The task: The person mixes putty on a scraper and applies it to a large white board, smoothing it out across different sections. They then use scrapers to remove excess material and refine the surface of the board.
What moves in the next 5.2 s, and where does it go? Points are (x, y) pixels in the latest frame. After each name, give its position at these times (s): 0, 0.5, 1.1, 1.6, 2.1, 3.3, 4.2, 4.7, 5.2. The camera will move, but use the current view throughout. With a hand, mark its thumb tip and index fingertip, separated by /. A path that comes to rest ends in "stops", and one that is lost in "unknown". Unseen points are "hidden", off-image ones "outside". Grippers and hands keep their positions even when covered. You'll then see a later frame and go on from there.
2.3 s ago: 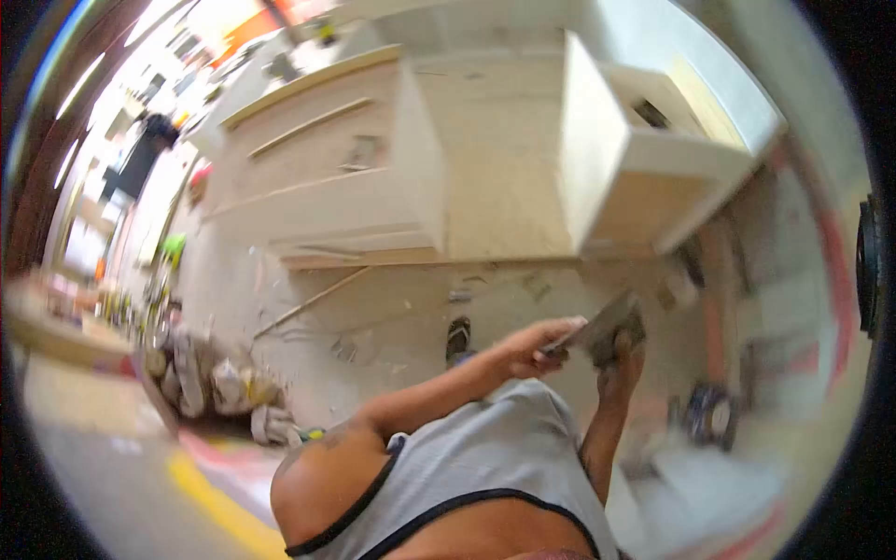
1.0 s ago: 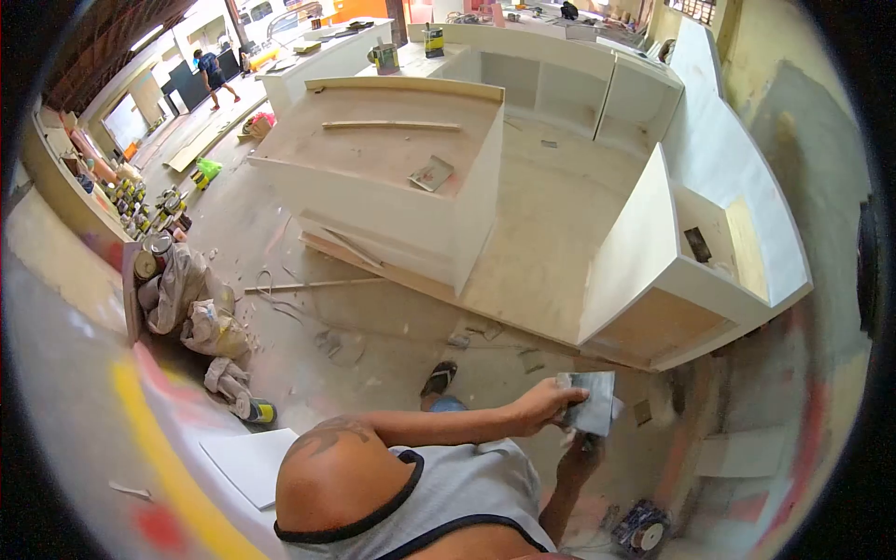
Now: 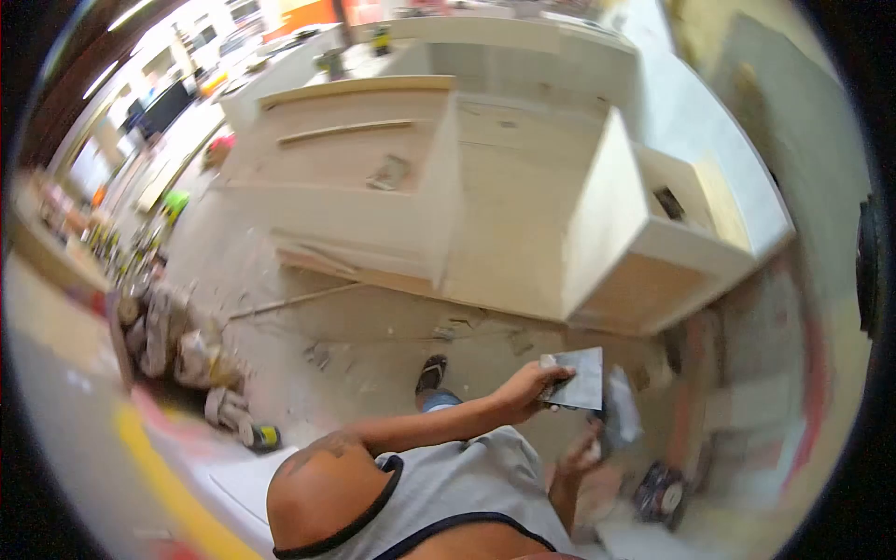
wide metal scraper blade: (575, 379) (590, 393) (589, 357) (579, 387) (568, 355) (563, 397) (580, 380) (546, 265) (544, 117)
putty-stained metal scraper blade: (620, 413) (591, 427) (554, 420) (604, 397) (622, 415) (599, 408) (623, 380) (597, 206) (563, 110)
left hand: (573, 369)/(577, 376) (583, 378)/(584, 382) (582, 343)/(581, 350) (575, 369)/(579, 364) (560, 344)/(559, 352) (555, 391)/(555, 388) (572, 369)/(563, 370) (536, 256)/(541, 260) (533, 109)/(538, 114)
right hand: (587, 424)/(595, 415) (580, 419)/(590, 409) (586, 417)/(561, 413) (626, 402)/(609, 397) (618, 424)/(611, 421) (621, 411)/(613, 408) (634, 387)/(624, 390) (557, 304)/(561, 309) (567, 114)/(571, 117)

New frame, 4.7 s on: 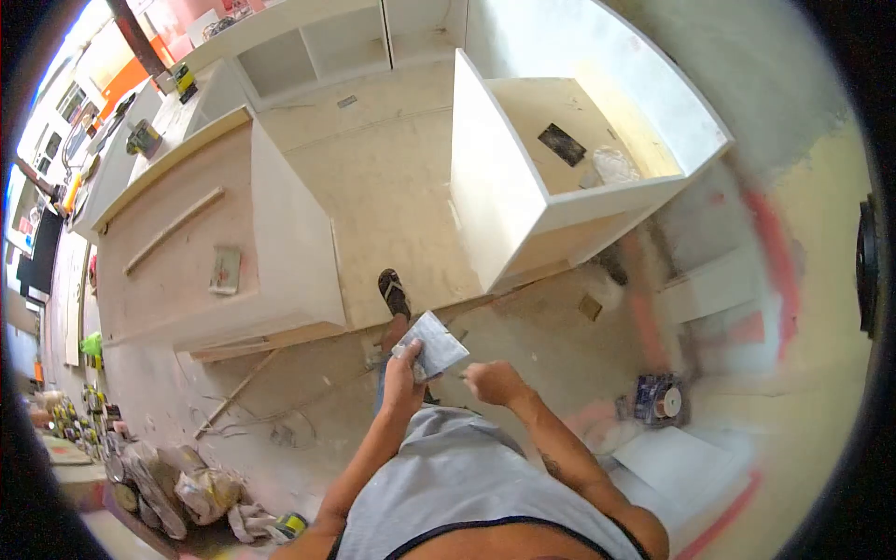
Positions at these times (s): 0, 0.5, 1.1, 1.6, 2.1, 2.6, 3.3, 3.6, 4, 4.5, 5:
wide metal scraper blade: (433, 346) (357, 121) (319, 27) (330, 0) outside outside hidden hidden hidden (528, 17) outside
putty-stained metal scraper blade: (473, 266) (389, 125) (370, 48) (345, 7) outside outside outside outside (483, 22) (514, 93) (512, 98)
left hand: (416, 342)/(424, 340) (339, 117)/(348, 119) (309, 22)/(314, 29) outside/(330, 0) outside outside outside outside (506, 8)/(504, 8) (534, 20)/(533, 22) outside
right hand: (467, 370)/(474, 371) (386, 106)/(393, 106) (371, 11)/(365, 20) outside outside outside outside outside (484, 4)/(483, 12) (522, 72)/(517, 85) (561, 117)/(570, 135)

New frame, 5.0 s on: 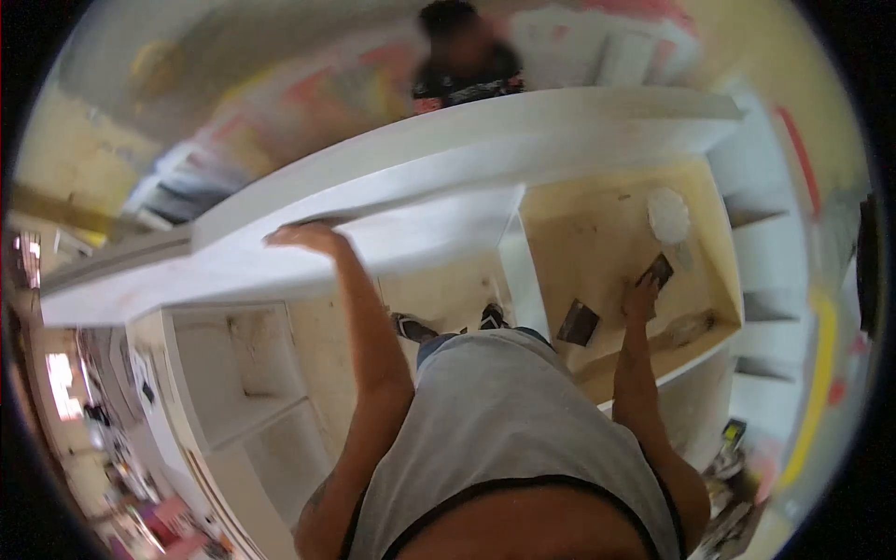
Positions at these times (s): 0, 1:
wide metal scraper blade: (314, 224) (537, 261)
dark narrow scraper blade: (657, 272) (570, 252)
left hand: (278, 235)/(272, 230) (546, 272)/(545, 269)
right hand: (630, 274)/(654, 271) (586, 275)/(582, 269)

